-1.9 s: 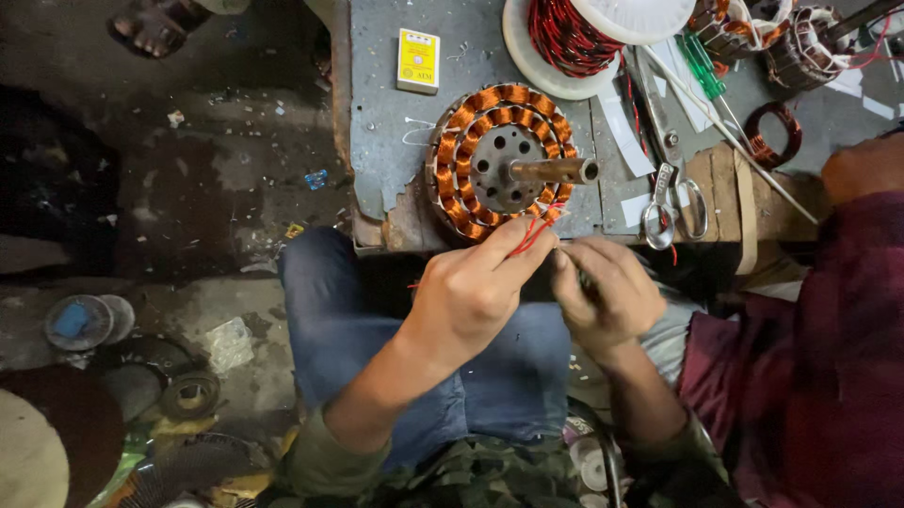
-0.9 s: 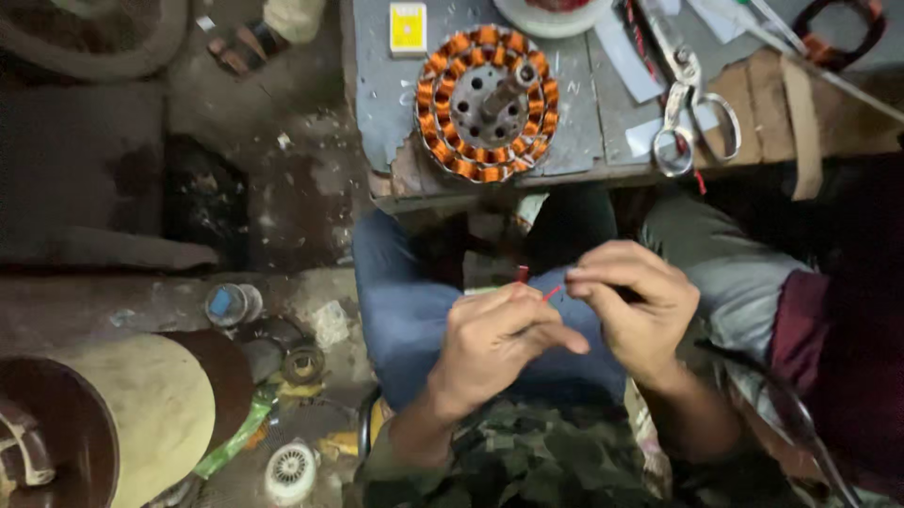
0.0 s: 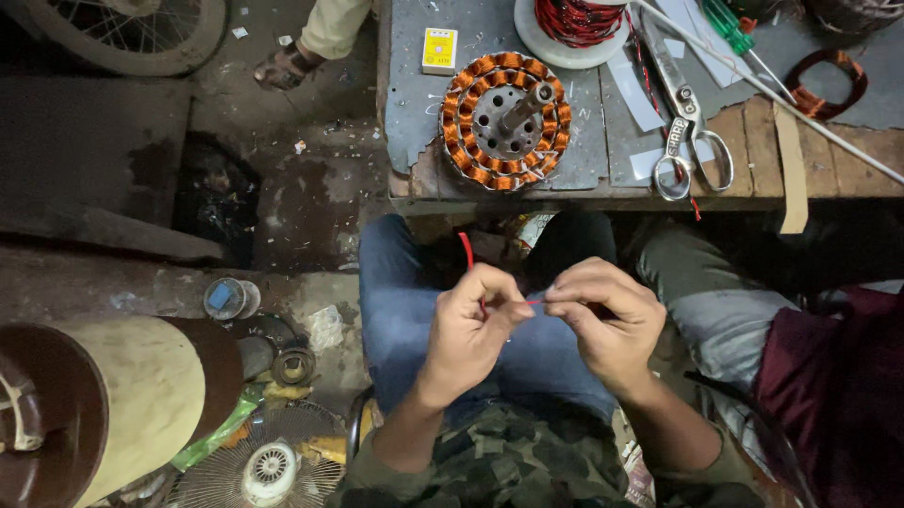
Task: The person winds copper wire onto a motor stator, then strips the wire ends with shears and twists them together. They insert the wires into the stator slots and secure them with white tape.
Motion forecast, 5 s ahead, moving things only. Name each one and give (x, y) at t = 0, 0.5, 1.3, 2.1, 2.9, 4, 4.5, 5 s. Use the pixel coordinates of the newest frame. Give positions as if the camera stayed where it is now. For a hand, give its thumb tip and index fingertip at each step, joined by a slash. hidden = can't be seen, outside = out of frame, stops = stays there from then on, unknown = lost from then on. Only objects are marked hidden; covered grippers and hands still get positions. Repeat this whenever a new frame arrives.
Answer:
short red lead wire: (531, 302) (501, 250) (567, 143) (573, 151) (570, 157) (567, 170) stops
loose red wire: (468, 254) (430, 238) (526, 143) (531, 146) (543, 161) (551, 157) stops
left hand: (528, 300)/(517, 302) (494, 251)/(488, 236) (558, 147)/(557, 124) (559, 158)/(567, 128) (553, 157)/(557, 141) (547, 170)/(556, 138) stops
right hand: (549, 303)/(559, 294) (588, 179)/(597, 153) (608, 145)/(609, 144) (607, 138)/(611, 136) (573, 181)/(581, 161) (578, 187)/(585, 168) (576, 194)/(584, 175) (575, 194)/(582, 175)

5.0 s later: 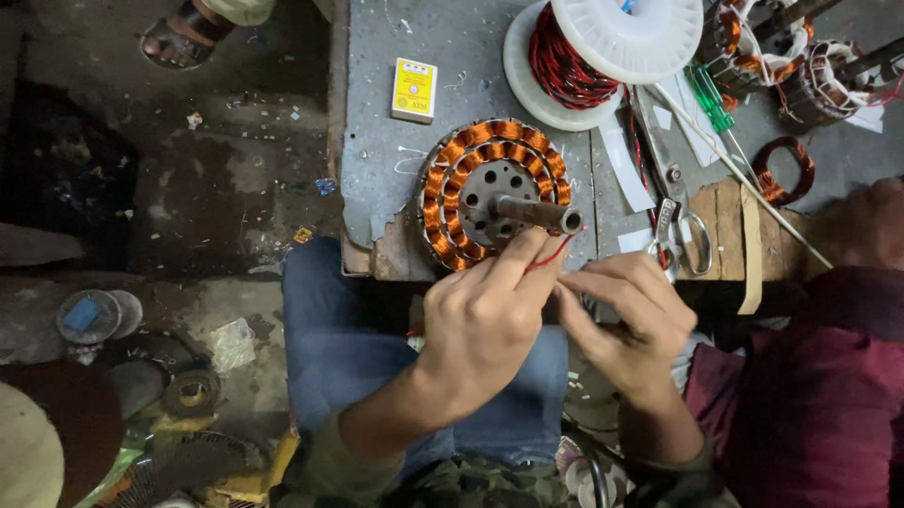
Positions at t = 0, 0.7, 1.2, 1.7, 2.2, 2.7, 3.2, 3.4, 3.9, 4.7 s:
short red lead wire: (557, 274) (567, 262) (565, 268) (588, 257) (589, 263) (574, 260) (580, 253) (577, 259) (580, 256) (592, 255)
loose red wire: (548, 258) (551, 259) (555, 256) (562, 247) (568, 247) (555, 240) (555, 242) (558, 241) (555, 247) (555, 248)
left hand: (542, 276)/(553, 241) (549, 273)/(561, 242) (554, 266)/(561, 242) (580, 263)/(589, 241) (569, 263)/(594, 242) (552, 261)/(573, 234) (558, 258)/(578, 237) (556, 263)/(578, 236) (559, 267)/(580, 240) (580, 265)/(588, 249)
right hand: (565, 291)/(577, 275) (581, 254)/(595, 243) (568, 278)/(581, 264) (605, 259)/(622, 248) (584, 281)/(603, 264) (582, 275)/(598, 269) (602, 250)/(615, 240) (585, 273)/(596, 261) (591, 265)/(597, 254) (612, 245)/(621, 241)

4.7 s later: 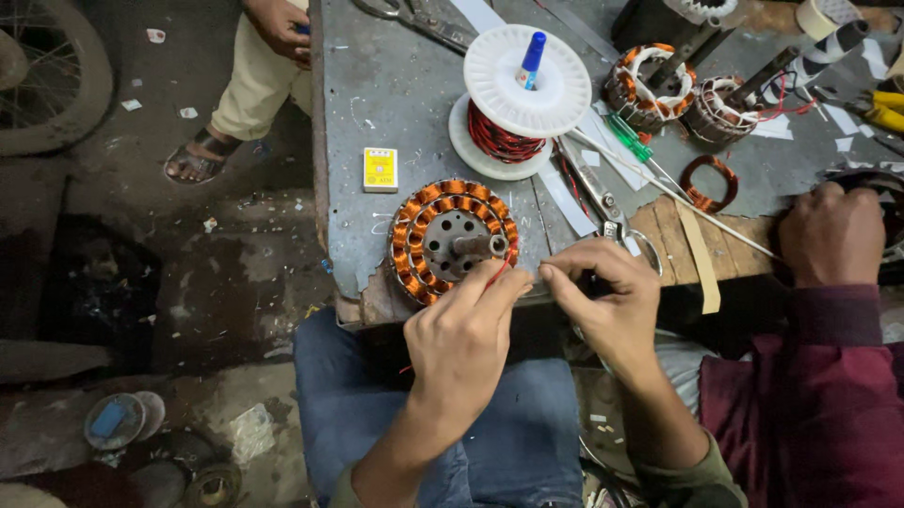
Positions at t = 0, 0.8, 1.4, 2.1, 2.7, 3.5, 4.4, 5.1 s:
loose red wire: (496, 277) (504, 264) (498, 269) (488, 267) (505, 262) (511, 264) (515, 268) (498, 271)
left hand: (519, 287)/(521, 272) (505, 294)/(519, 268) (505, 290)/(515, 271) (513, 293)/(514, 265) (502, 284)/(511, 274) (497, 291)/(510, 275) (502, 292)/(508, 274) (514, 293)/(514, 274)
right hand: (550, 270)/(555, 266) (535, 304)/(537, 288) (547, 283)/(554, 273) (550, 302)/(536, 287) (549, 294)/(538, 279) (537, 302)/(549, 267) (536, 299)/(544, 273) (613, 279)/(622, 231)

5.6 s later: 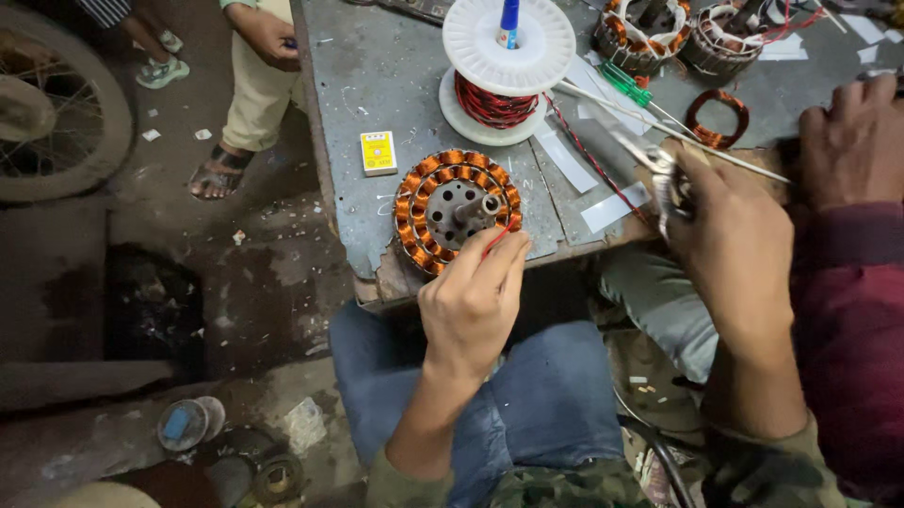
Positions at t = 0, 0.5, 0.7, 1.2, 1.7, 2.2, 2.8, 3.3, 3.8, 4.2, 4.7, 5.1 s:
short red lead wire: (521, 244) (521, 246) (522, 245) (519, 246) (484, 291) (494, 287) stops
loose red wire: (494, 243) (489, 255) (488, 256) (487, 259) (415, 375) (458, 398) (518, 282) (568, 185) stops
large metal shears: (664, 169) (565, 324) (554, 300) (553, 290) (567, 336) (550, 389) (679, 119) (592, 82) (739, 79) (630, 273) (584, 219) (582, 210)
long white sleeving tube: (671, 133) (671, 133) (671, 133) (671, 133) (671, 133) (671, 133) (671, 133) (719, 169) (797, 209) (692, 243) (659, 242) (651, 229)
left hand: (526, 247)/(519, 233) (522, 241)/(517, 230) (522, 247)/(524, 229) (521, 241)/(521, 228) (492, 326)/(480, 314) (532, 433)/(537, 422) (486, 452)/(491, 441) (442, 468)/(449, 458) (486, 390)/(496, 380) (501, 279)/(494, 258) (466, 241)/(464, 173) (471, 221)/(498, 157)
right hand: (660, 197)/(678, 147) (549, 389)/(559, 301) (534, 366)/(553, 274) (529, 346)/(555, 256) (534, 378)/(550, 316) (521, 437)/(528, 376) (660, 148)/(698, 98) (577, 98)/(604, 64) (667, 94)/(740, 53) (576, 291)/(628, 264) (547, 266)/(579, 221) (540, 251)/(573, 206)

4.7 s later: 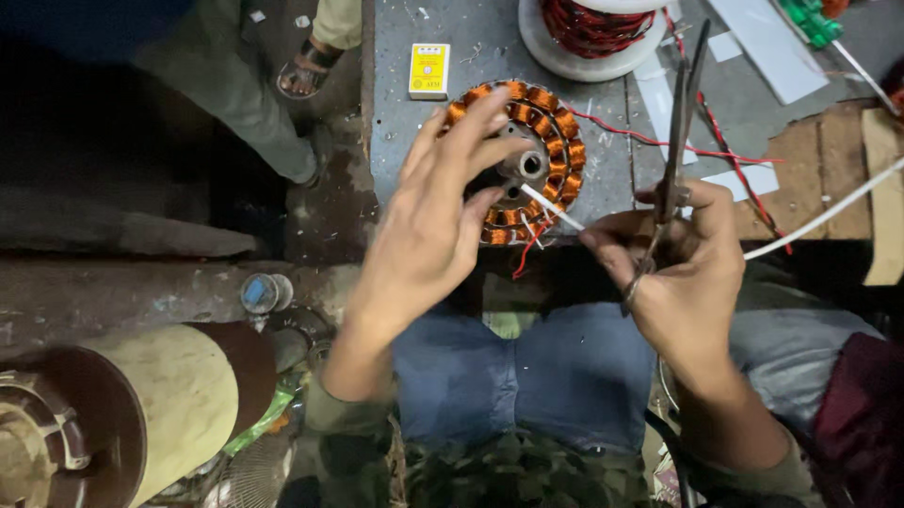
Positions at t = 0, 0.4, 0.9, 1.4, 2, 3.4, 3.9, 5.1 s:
large metal shears: (670, 190) (666, 176) (653, 169) (657, 177) (644, 207) (617, 404) (617, 389) outside
long white sleeving tube: (763, 251) (749, 222) (737, 224) (713, 246) (670, 260) (827, 385) (832, 391) (790, 381)
left hand: (486, 192)/(483, 105) (500, 169)/(542, 86) (490, 185)/(521, 101) (488, 183)/(511, 100) (487, 190)/(508, 110) (582, 377)/(576, 349) (602, 380)/(598, 354) (586, 409)/(586, 392)
right hand: (596, 241)/(657, 193) (589, 222)/(652, 172) (575, 221)/(639, 167) (558, 225)/(637, 174) (546, 224)/(630, 182) (588, 501)/(611, 372) (574, 498)/(595, 352) (630, 479)/(683, 391)

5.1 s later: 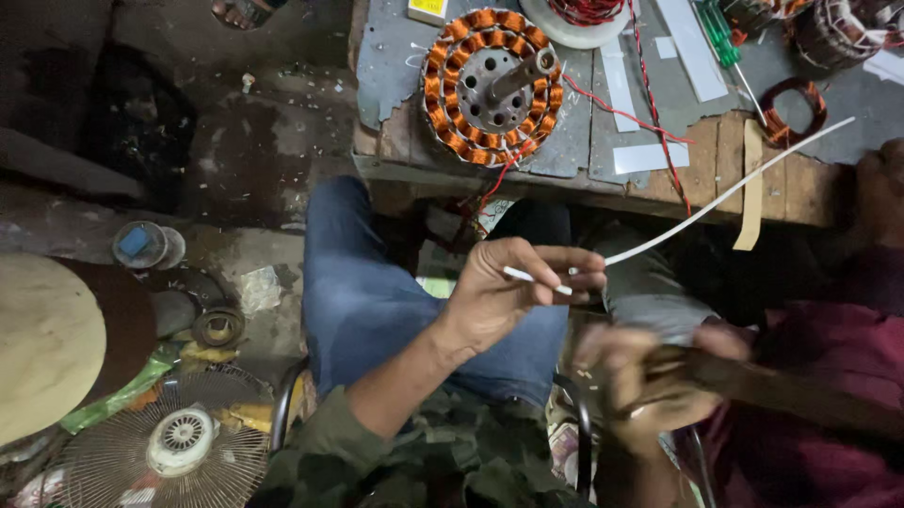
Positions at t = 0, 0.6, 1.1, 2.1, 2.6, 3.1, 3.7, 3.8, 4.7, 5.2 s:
large metal shears: (706, 373) (722, 291) (709, 273) (576, 281) (578, 290) (578, 288) (762, 232) (752, 241) (702, 224) (559, 283)
long white sleeving tube: (720, 198) (703, 223) (695, 207) (701, 213) (698, 214) (705, 161) (712, 197) (707, 206) (669, 195) (669, 191)
short white sleeving pieces: (537, 279) (561, 248) (562, 247) (567, 243) (565, 247) (558, 234) (539, 224) (535, 216) (550, 218) (542, 200)
left hand: (546, 297)/(548, 282) (552, 254)/(562, 229) (556, 256)/(563, 229) (562, 251)/(570, 234) (563, 252)/(568, 240) (547, 237)/(556, 233) (530, 224)/(541, 225) (528, 217)/(539, 203) (548, 226)/(549, 198) (542, 208)/(546, 191)
right hand: (575, 358)/(614, 298) (618, 259)/(696, 262) (605, 256)/(679, 247) (541, 361)/(561, 262) (540, 363)/(554, 278) (535, 378)/(549, 292) (643, 209)/(724, 199) (644, 217)/(725, 221) (601, 221)/(674, 197) (531, 359)/(551, 266)

